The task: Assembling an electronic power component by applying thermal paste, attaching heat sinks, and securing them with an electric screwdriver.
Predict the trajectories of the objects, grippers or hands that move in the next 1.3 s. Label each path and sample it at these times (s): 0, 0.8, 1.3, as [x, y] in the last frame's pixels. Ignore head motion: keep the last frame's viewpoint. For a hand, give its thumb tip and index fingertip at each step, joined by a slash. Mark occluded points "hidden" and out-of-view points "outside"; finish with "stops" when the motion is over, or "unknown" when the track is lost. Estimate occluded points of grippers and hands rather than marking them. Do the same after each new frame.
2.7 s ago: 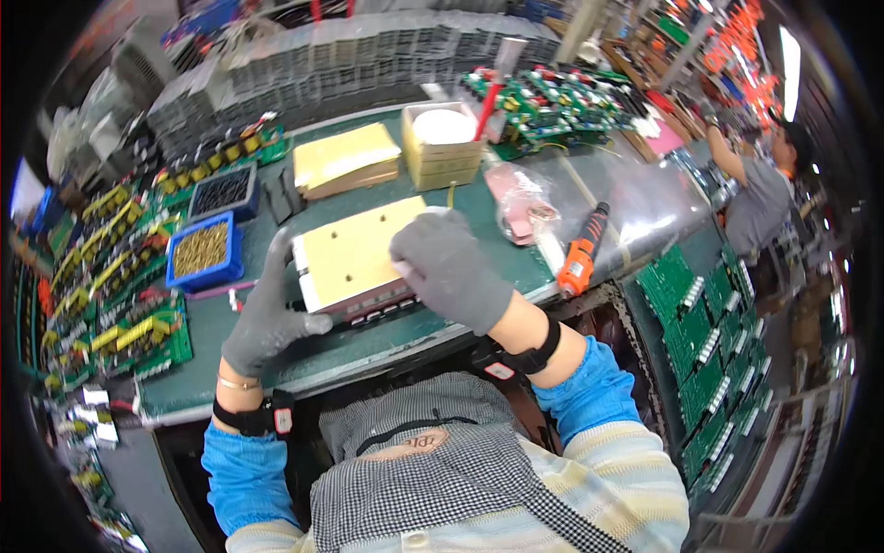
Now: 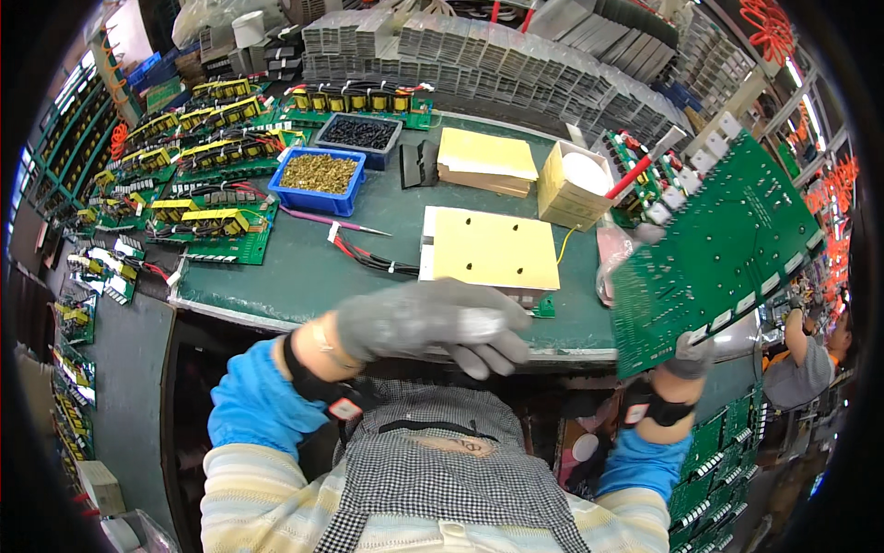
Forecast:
green circuit board with red capacitors: [716, 253] [494, 254] [490, 256]
left hand: [498, 320]/[517, 322] [455, 313]/[457, 194] [453, 314]/[453, 203]
right hand: [662, 322]/[664, 305] [566, 297]/[531, 208] [557, 302]/[526, 213]

